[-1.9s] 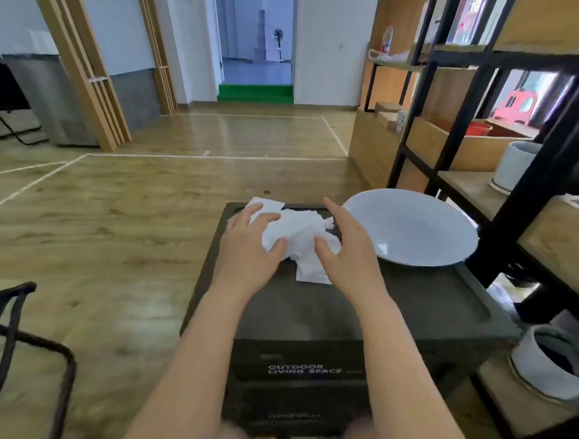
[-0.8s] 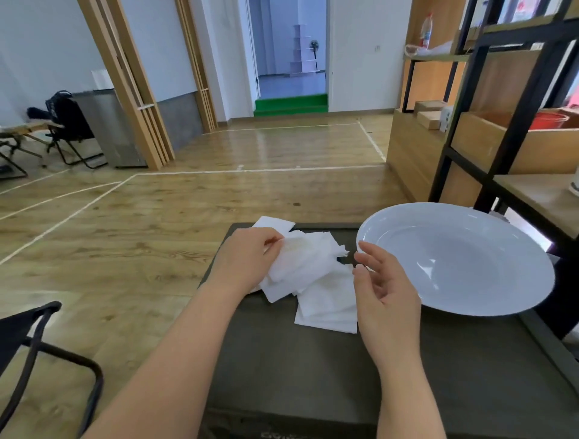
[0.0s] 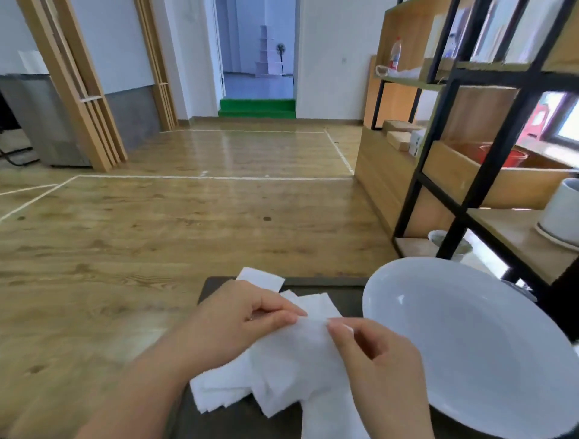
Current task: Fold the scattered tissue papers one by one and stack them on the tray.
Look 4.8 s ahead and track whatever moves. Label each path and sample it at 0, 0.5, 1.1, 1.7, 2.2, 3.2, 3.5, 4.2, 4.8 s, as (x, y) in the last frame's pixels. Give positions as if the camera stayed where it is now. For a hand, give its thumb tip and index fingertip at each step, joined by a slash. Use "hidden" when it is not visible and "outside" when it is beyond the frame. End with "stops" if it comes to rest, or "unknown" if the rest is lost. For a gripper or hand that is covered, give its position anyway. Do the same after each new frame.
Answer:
white tissue paper: (300, 356) outside outside outside outside outside hidden hidden hidden
white tissue paper: hidden hidden hidden (276, 352) (290, 351) outside outside outside outside
left hand: (298, 314)/(312, 322) (286, 378)/(290, 428) outside outside (265, 366)/(271, 348) outside (247, 431)/outside (239, 435)/outside (253, 419)/(232, 411)
right hand: (329, 322)/(321, 334) (365, 381)/(348, 385) (333, 437)/outside outside (304, 438)/outside outside (314, 429)/outside outside/(306, 429) outside/(321, 432)

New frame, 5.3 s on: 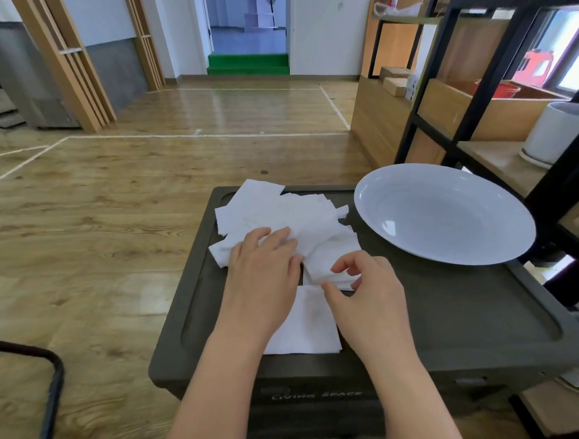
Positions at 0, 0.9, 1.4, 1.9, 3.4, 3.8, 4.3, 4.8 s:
white tissue paper: (280, 226) (307, 258) (294, 299) (286, 316) (292, 335) stops
white tissue paper: hidden hidden hidden hidden (294, 242) (302, 231) (310, 273) (304, 270)
white tissue paper: hidden hidden hidden hidden hidden hidden (245, 301) (267, 312)
left hand: (294, 251)/(296, 239) (316, 272)/(286, 209) (267, 277)/(276, 284) (247, 284)/(249, 305) (286, 238)/(288, 236) (265, 228)/(273, 232) (257, 231)/(251, 212) (289, 266)/(286, 251)
right hand: (319, 280)/(331, 270) (328, 247)/(321, 243) (326, 270)/(332, 300) (314, 285)/(328, 303) (324, 265)/(356, 216) (308, 245)/(340, 197) (337, 235)/(331, 235) (330, 240)/(341, 204)

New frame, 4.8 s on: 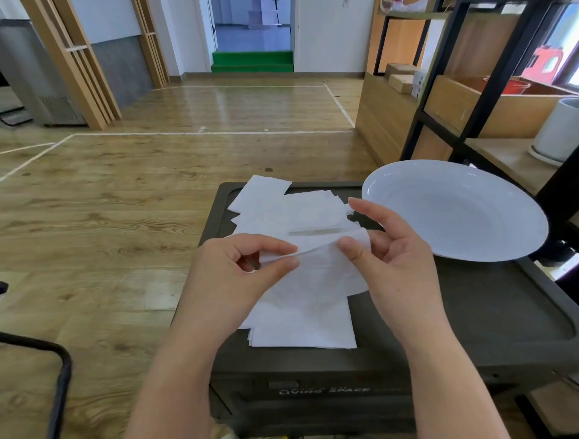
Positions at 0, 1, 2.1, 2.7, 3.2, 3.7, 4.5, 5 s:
white tissue paper: (317, 262) (359, 231) (301, 306) (301, 314) (301, 314) (301, 314) hidden hidden
white tissue paper: (276, 306) (279, 267) (241, 233) (248, 232) (268, 240) (302, 289) (301, 310) (301, 310)
left hand: (298, 260)/(295, 245) (247, 251)/(241, 255) (280, 279)/(265, 288) (236, 254)/(223, 223) (253, 227)/(259, 227) (260, 265)/(266, 270) (265, 267)/(251, 276) (266, 253)/(270, 235)
right hand: (340, 235)/(352, 198) (398, 214)/(401, 211) (326, 279)/(336, 278) (331, 259)/(343, 266) (318, 239)/(343, 193) (332, 256)/(330, 280) (329, 286)/(348, 297) (324, 275)/(350, 292)

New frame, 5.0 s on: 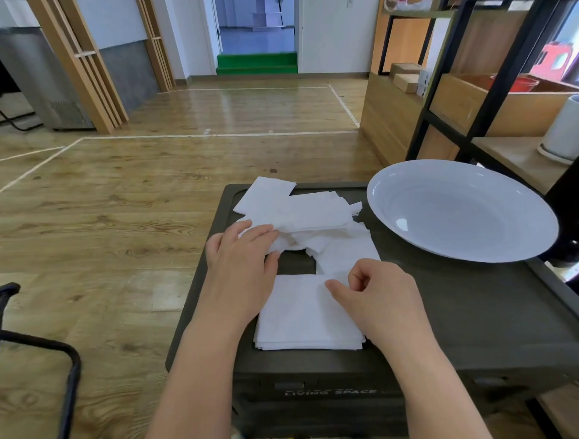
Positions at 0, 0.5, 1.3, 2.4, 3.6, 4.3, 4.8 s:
white tissue paper: (270, 224) (313, 234) (307, 308) (299, 324) (299, 324) hidden hidden
white tissue paper: hidden hidden (308, 214) (327, 208) (289, 298) (283, 314) (300, 317)
left hand: (271, 254)/(276, 236) (286, 232)/(266, 226) (275, 281)/(260, 267) (334, 215)/(327, 205) (270, 264)/(272, 260) (256, 282)/(244, 286) (278, 214)/(275, 196)
right hand: (330, 275)/(356, 293) (334, 231)/(337, 217) (333, 286)/(352, 302) (350, 247)/(362, 270) (310, 270)/(307, 283) (318, 284)/(330, 286) (318, 269)/(335, 287)

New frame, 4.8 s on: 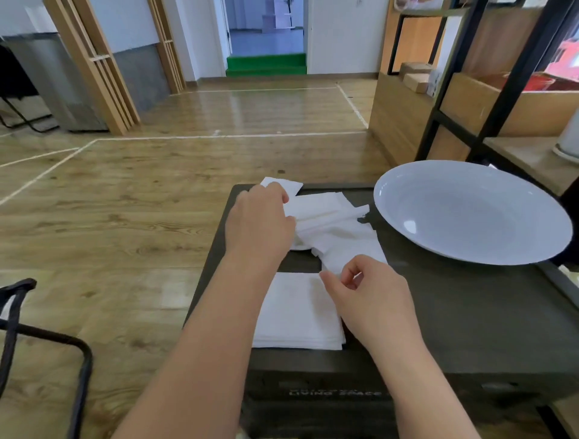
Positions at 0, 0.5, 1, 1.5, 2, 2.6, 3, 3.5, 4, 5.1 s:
white tissue paper: (312, 205) (321, 197) (316, 211) (351, 212) (341, 261) (323, 267) (333, 275) (345, 295) (316, 274) (298, 304)
left hand: (285, 212)/(282, 194) (288, 193)/(273, 213) (293, 206)/(292, 222) (336, 201)/(334, 211) (317, 250)/(297, 209) (289, 266)/(257, 179) (223, 227)/(188, 160) (313, 272)/(306, 242) (295, 263)/(294, 261) (267, 251)/(254, 244)
right hand: (324, 267)/(341, 284) (343, 254)/(360, 277) (348, 249)/(367, 275) (400, 206)/(345, 217) (361, 246)/(342, 228) (336, 249)/(326, 232) (347, 255)/(334, 241) (334, 250)/(337, 239) (358, 240)/(326, 237) (312, 282)/(343, 290)

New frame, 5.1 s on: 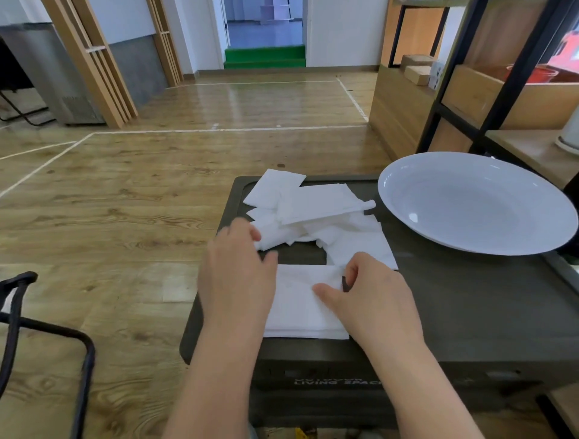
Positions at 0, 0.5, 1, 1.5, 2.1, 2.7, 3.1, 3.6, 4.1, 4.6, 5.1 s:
white tissue paper: (317, 203) (319, 205) (323, 196) (331, 255) (300, 307) (306, 302) (306, 302) (306, 302) (306, 302) hidden hidden
white tissue paper: hidden hidden hidden (324, 204) (324, 204) (324, 204) (325, 194) (336, 229) (302, 285) (298, 299) (304, 302)
left hand: (271, 246)/(259, 239) (286, 222)/(298, 211) (295, 181)/(294, 194) (304, 248)/(304, 236) (250, 267)/(258, 282) (261, 259)/(248, 243) (295, 199)/(293, 214) (306, 202)/(302, 217) (265, 263)/(266, 289) (260, 278)/(252, 304) (292, 211)/(290, 197)
right hand: (317, 277)/(348, 284) (315, 267)/(347, 277) (328, 252)/(353, 262) (343, 233)/(333, 235) (326, 271)/(336, 284) (328, 275)/(341, 270) (347, 243)/(362, 237) (360, 220)/(383, 164) (328, 255)/(336, 260) (326, 268)/(338, 275) (324, 260)/(346, 257)

